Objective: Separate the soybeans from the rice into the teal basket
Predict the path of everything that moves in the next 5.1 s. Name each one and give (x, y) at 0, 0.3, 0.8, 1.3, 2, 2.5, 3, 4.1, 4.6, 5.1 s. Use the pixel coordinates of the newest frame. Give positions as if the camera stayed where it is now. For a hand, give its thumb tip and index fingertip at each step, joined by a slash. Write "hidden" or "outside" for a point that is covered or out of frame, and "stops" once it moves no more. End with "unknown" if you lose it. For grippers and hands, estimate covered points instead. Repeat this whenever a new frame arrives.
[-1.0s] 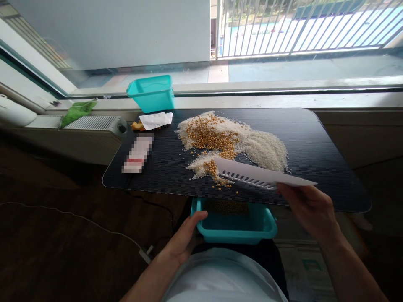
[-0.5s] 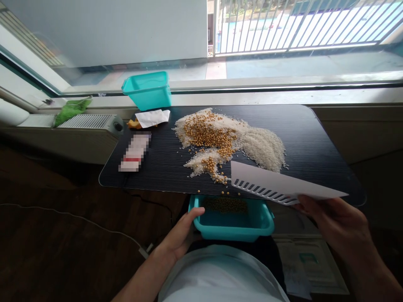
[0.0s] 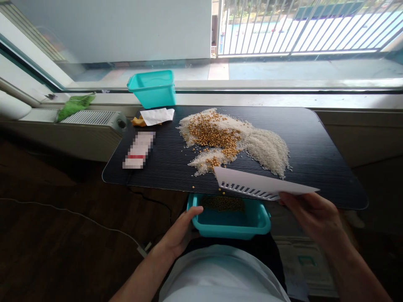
white slotted plastic scraper: (259, 184) (233, 180) (248, 174) (275, 182) (275, 182) (265, 184) (255, 181) hidden hidden hidden
teal basket with soybeans: (229, 216) (214, 211) (205, 209) (226, 215) (228, 216) (229, 216) (230, 217) (228, 218) (228, 215) (229, 215)
left hand: (203, 205)/(207, 206) (190, 204)/(195, 203) (181, 204)/(186, 206) (201, 207)/(204, 210) (202, 208)/(206, 209) (203, 207)/(207, 210) (201, 207)/(206, 206) (198, 208)/(203, 208) (198, 207)/(201, 207) (201, 204)/(206, 207)
right hand: (280, 195)/(277, 193) (252, 188)/(250, 188) (265, 182)/(264, 181) (296, 196)/(295, 189) (295, 194)/(293, 192) (286, 196)/(282, 194) (278, 192)/(273, 191) unknown

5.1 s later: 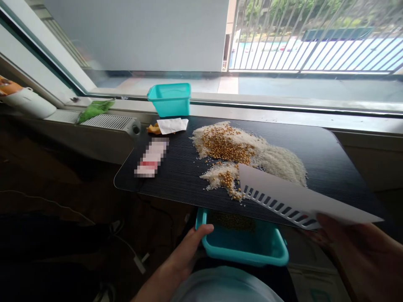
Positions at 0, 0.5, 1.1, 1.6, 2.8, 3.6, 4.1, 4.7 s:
white slotted plastic scraper: hidden (285, 202) (253, 209) (286, 202) (284, 202) (278, 207) (278, 196) (276, 198)

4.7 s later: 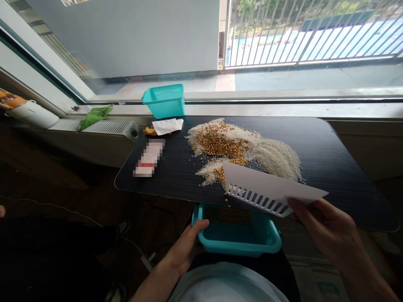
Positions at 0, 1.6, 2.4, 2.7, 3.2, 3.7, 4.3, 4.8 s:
white slotted plastic scraper: (268, 189) (288, 184) (277, 177) (272, 179) (270, 181) (262, 180) (263, 179) (248, 180)
right hand: (288, 200)/(284, 194) (306, 194)/(305, 192) (293, 187)/(292, 184) (288, 188)/(288, 186) (288, 190)/(287, 186) (280, 187)/(279, 184) (280, 189)/(278, 186) (267, 189)/(264, 187)

